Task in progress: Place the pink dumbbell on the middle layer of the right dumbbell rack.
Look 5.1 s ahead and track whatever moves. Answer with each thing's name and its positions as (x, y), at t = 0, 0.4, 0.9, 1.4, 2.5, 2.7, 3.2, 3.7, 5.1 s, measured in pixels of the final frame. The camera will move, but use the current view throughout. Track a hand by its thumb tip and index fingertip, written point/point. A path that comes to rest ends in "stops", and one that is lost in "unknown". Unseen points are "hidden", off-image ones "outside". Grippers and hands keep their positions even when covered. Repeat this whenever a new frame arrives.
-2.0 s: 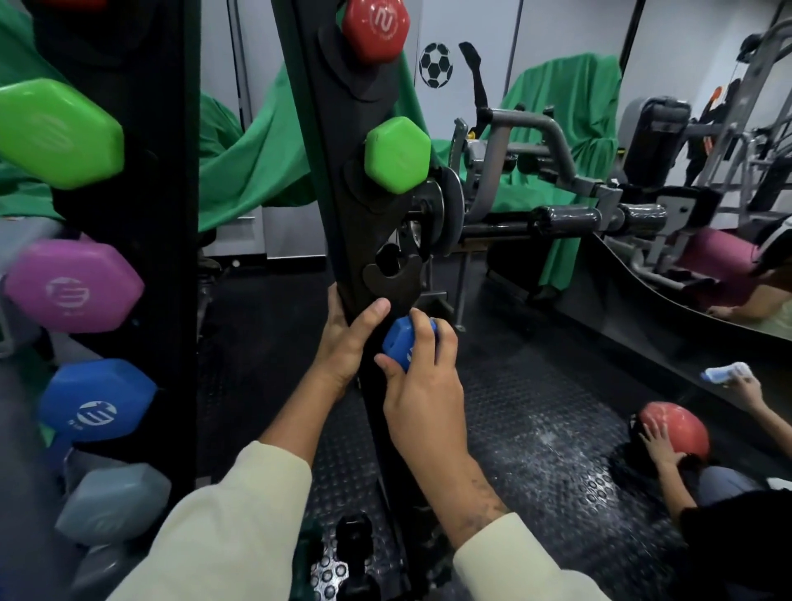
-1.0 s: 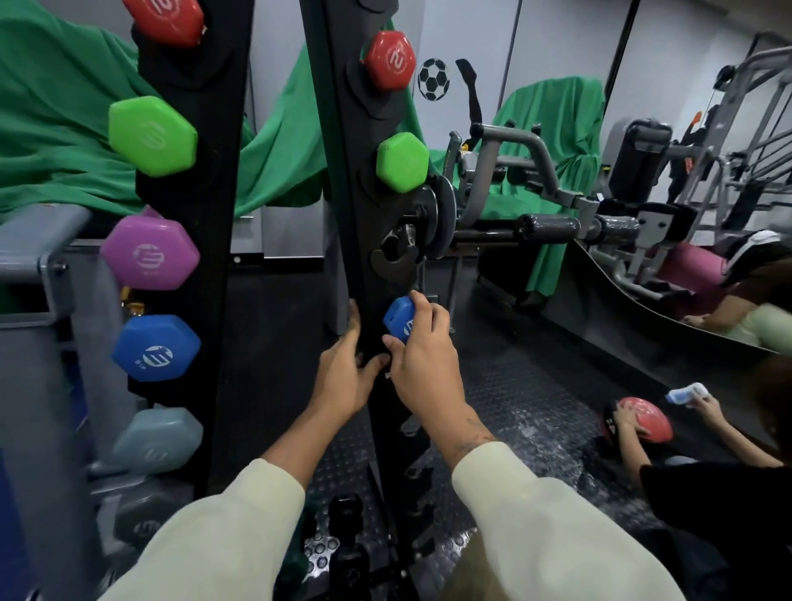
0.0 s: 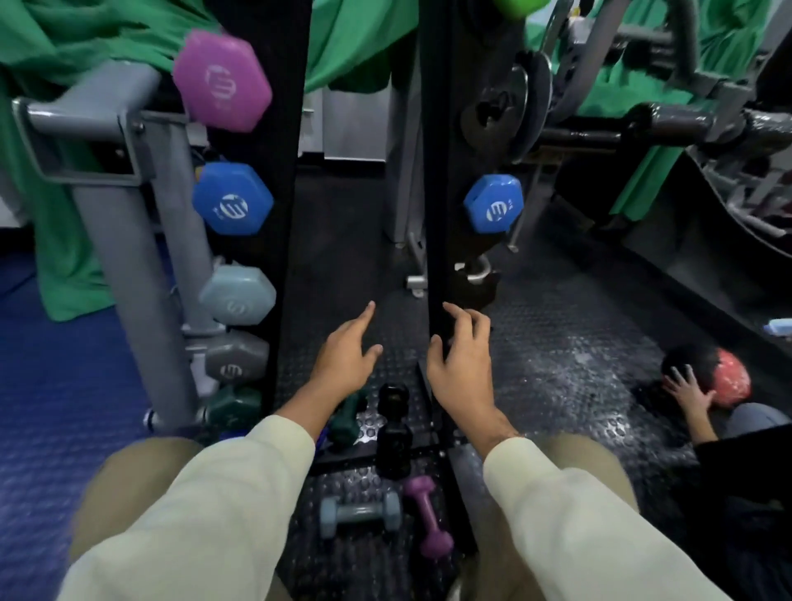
pink dumbbell: (427, 515) (427, 515) (427, 515) (432, 499) (385, 419) (380, 392) (372, 324) (419, 222) (527, 57)
left hand: (380, 345)/(370, 298) (358, 463)/(350, 430) (406, 490)/(403, 455) (423, 500)/(435, 481) (366, 440)/(354, 418) (360, 414)/(350, 388) (352, 347)/(323, 310) (383, 272)/(356, 218) (516, 118)/(488, 40)
right hand: (436, 336)/(447, 305) (428, 447)/(434, 427) (425, 503)/(446, 507) (420, 535)/(435, 540) (405, 434)/(406, 423) (400, 404)/(406, 382) (397, 346)/(409, 312) (441, 267)/(469, 218) (518, 63)/(510, 46)

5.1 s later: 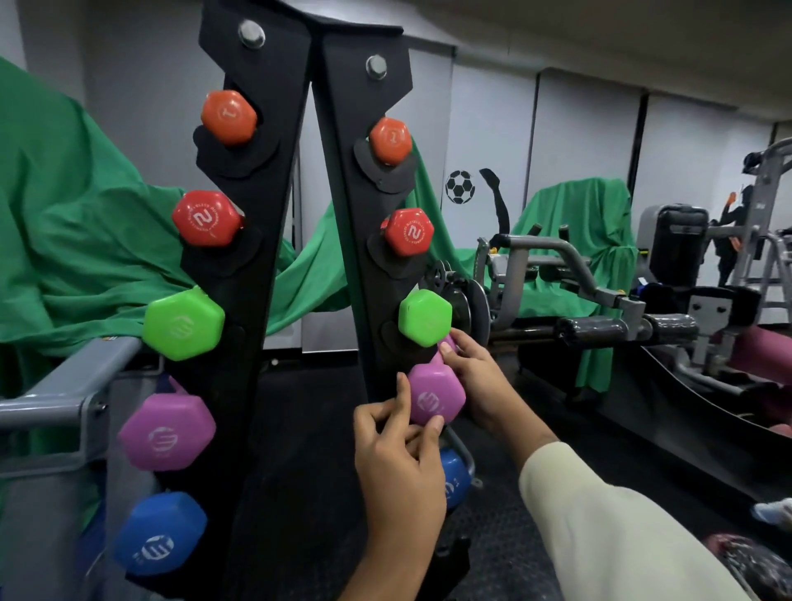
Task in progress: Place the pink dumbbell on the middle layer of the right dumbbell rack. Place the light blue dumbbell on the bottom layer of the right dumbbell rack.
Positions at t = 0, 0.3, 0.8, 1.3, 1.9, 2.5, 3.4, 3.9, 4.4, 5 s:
left hand: (440, 422)/(403, 371) (436, 417)/(415, 369) (371, 363)/(368, 354) (403, 363)/(394, 339) (398, 418)/(363, 365) (406, 428)/(370, 362) (402, 474)/(365, 402) (395, 502)/(368, 425) outside outside
right hand: (441, 349)/(432, 336) (428, 367)/(422, 345) (461, 357)/(446, 366) (401, 402)/(455, 358) (413, 419)/(433, 352) (412, 417)/(439, 354) (409, 423)/(439, 367) (411, 435)/(442, 378) outside outside

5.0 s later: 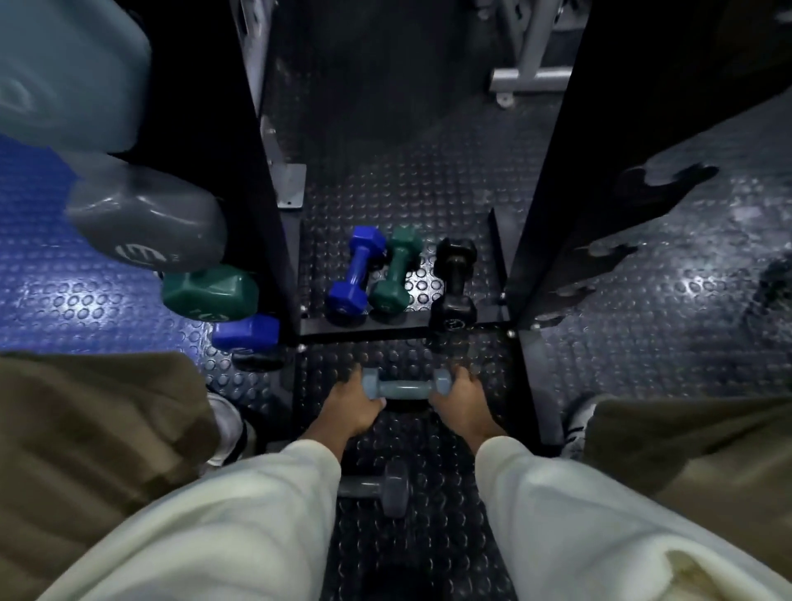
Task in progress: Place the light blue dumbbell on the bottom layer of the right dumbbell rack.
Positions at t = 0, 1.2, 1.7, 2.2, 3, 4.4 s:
light blue dumbbell: (406, 387) (416, 363) (447, 283) outside outside outside
left hand: (385, 400)/(356, 361) (377, 364)/(377, 332) (402, 289)/(378, 239) (559, 99)/outside outside outside
right hand: (431, 391)/(452, 372) (435, 377)/(452, 352) (489, 305)/(522, 278) outside outside outside

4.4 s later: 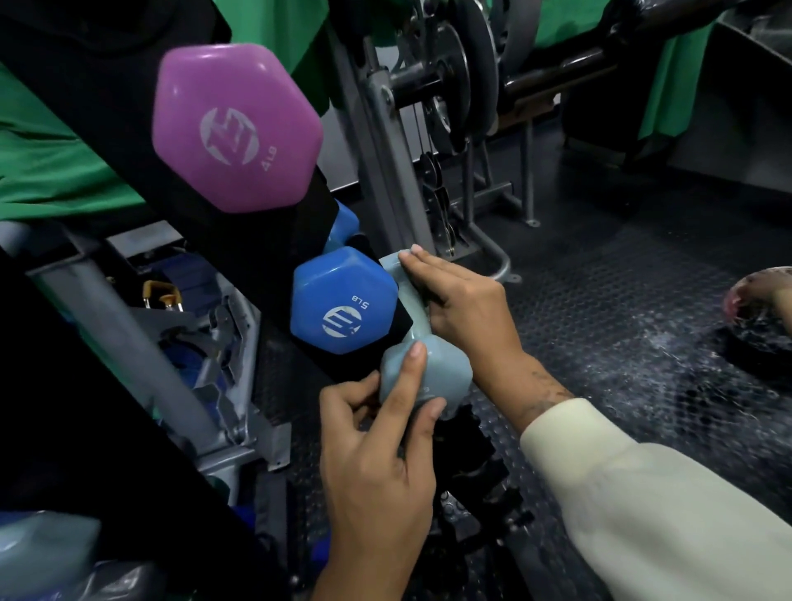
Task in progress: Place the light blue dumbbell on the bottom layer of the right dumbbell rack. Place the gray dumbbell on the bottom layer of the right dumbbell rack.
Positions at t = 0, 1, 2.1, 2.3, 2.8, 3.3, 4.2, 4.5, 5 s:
light blue dumbbell: (420, 332) (415, 386) (408, 393) (401, 399) (401, 391) (405, 394) (412, 390) stops
left hand: (436, 404)/(409, 348) (393, 447)/(363, 405) (352, 358)/(341, 308) (369, 349)/(348, 303) (358, 354)/(349, 305) (404, 447)/(349, 376) (339, 471)/(312, 420) (311, 520)/(292, 478) outside
right hand: (433, 302)/(408, 251) (399, 304)/(380, 280) (437, 354)/(435, 338) (365, 447)/(422, 356) (376, 425)/(421, 350) (378, 443)/(380, 370) (377, 467)/(443, 429) (341, 542)/(389, 512) outside

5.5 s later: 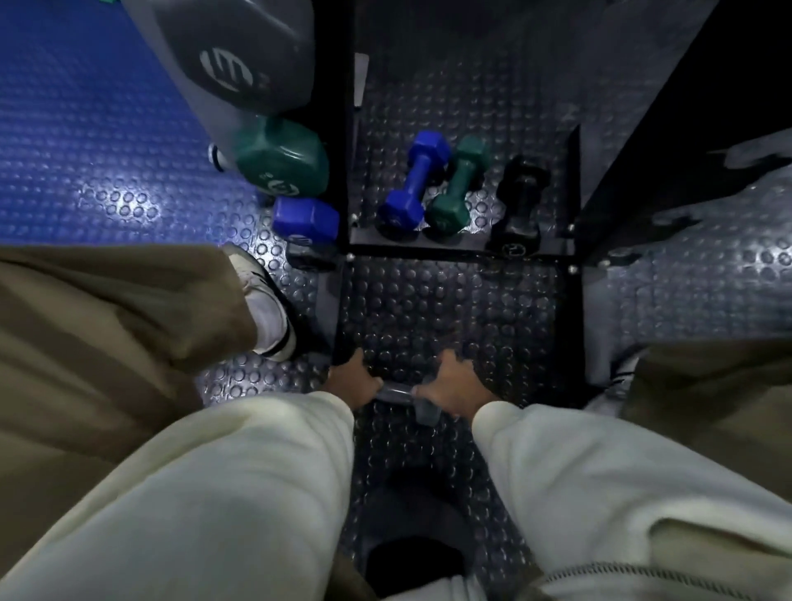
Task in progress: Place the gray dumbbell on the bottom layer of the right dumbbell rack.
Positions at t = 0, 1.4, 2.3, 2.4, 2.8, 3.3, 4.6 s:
gray dumbbell: (395, 394) (621, 257) outside outside outside outside outside
left hand: (378, 382)/(363, 352) (560, 265)/(524, 228) outside outside outside outside outside
right hand: (412, 393)/(439, 364) (645, 294)/(672, 269) outside outside outside outside outside

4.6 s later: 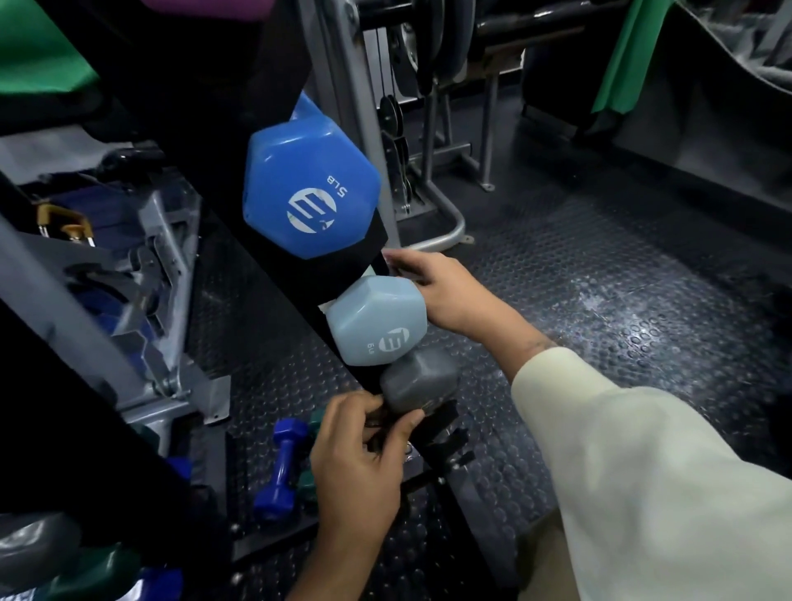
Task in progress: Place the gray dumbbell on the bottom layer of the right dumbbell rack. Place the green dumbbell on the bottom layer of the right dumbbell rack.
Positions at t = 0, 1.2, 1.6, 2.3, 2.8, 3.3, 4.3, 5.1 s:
dark green dumbbell: (309, 477) (309, 477) (309, 477) (309, 477) (309, 477) (309, 477) (316, 448) (333, 509)
left hand: (417, 415)/(393, 405) (336, 325)/(336, 284) (346, 373)/(286, 296) (352, 376)/(309, 307) (294, 436)/(278, 402) (301, 534)/(288, 513) (333, 458)/(313, 474) (355, 537)/(348, 542)
right hand: (392, 284)/(381, 250) (367, 386)/(433, 348) (367, 420)/(438, 354) (377, 411)/(417, 357) (345, 497)/(401, 458) (346, 542)/(391, 507) (361, 486)/(367, 465) (362, 478)/(368, 463)

